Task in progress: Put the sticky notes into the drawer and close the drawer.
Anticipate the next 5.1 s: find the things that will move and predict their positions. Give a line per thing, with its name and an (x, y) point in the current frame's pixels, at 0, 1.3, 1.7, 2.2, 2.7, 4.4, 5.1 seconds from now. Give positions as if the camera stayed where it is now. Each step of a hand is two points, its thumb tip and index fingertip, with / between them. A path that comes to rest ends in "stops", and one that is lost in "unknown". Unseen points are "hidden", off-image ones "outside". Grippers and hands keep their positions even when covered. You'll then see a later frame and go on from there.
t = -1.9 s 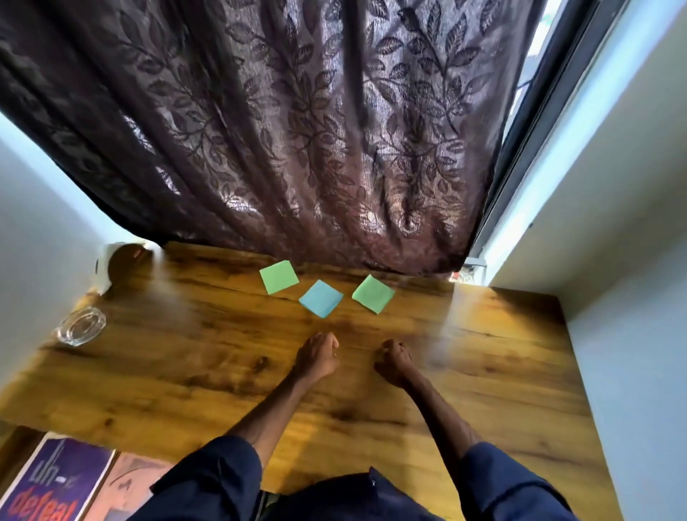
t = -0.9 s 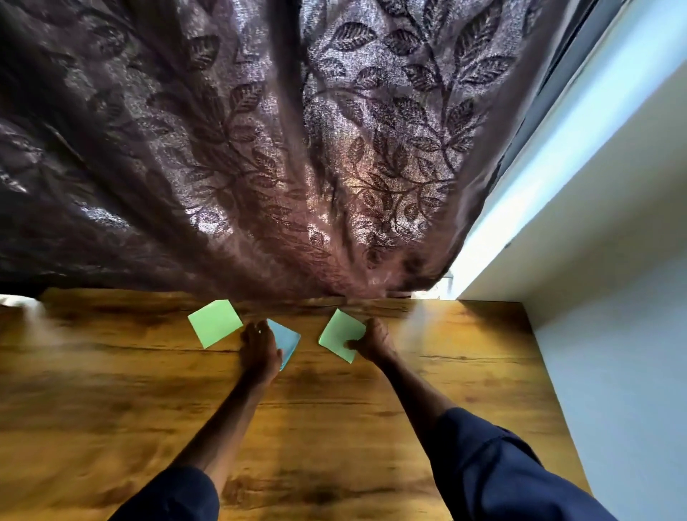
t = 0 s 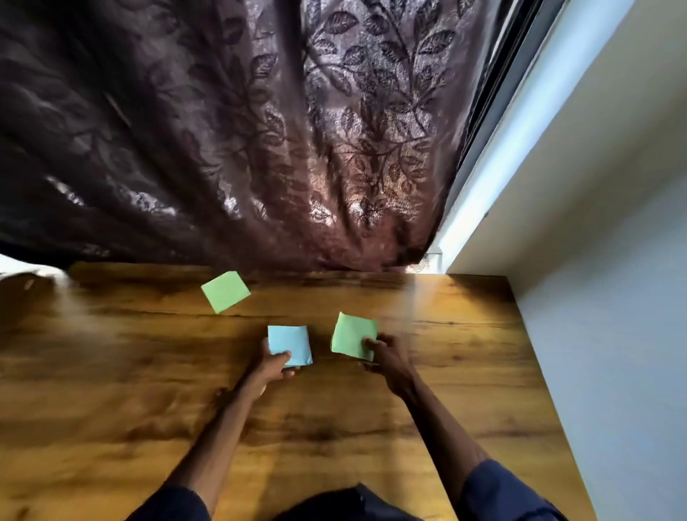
blue sticky note pad: (290, 346) outside outside outside outside outside outside
green sticky note pad: (354, 336) outside outside outside outside outside outside
left hand: (289, 357)/(274, 342) outside outside outside outside outside (220, 425)/(215, 410)
right hand: (364, 343)/(362, 342) outside outside outside outside outside (286, 448)/(283, 440)

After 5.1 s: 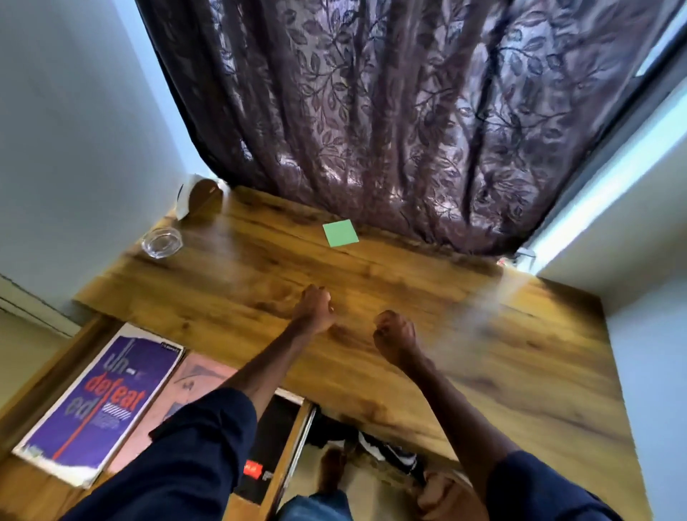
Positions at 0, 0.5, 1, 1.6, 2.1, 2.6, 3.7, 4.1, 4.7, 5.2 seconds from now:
green sticky note pad: (340, 233) (341, 242) (341, 251) (382, 322) (397, 473) outside (30, 520) stops

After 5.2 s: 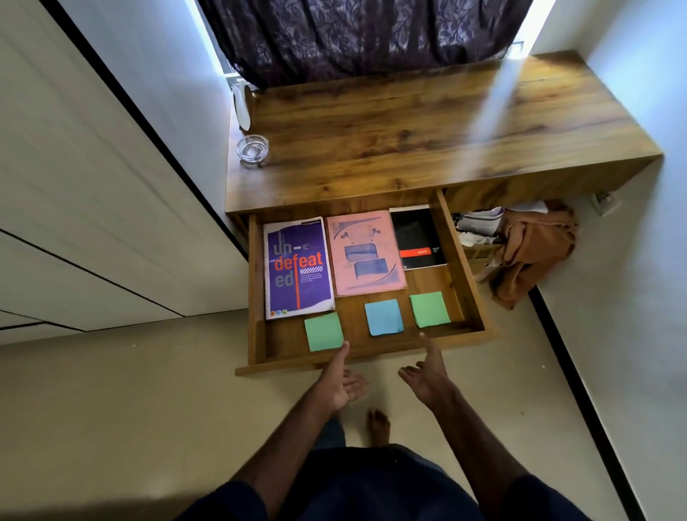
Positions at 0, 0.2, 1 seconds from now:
wooden desk drawer: (356, 281) (358, 284) (353, 232)
left hand: (352, 345)/(357, 368) (332, 327)/(335, 342) (317, 229)/(320, 250)
right hand: (411, 336)/(416, 346) (433, 314)/(415, 318) (410, 220)/(392, 230)

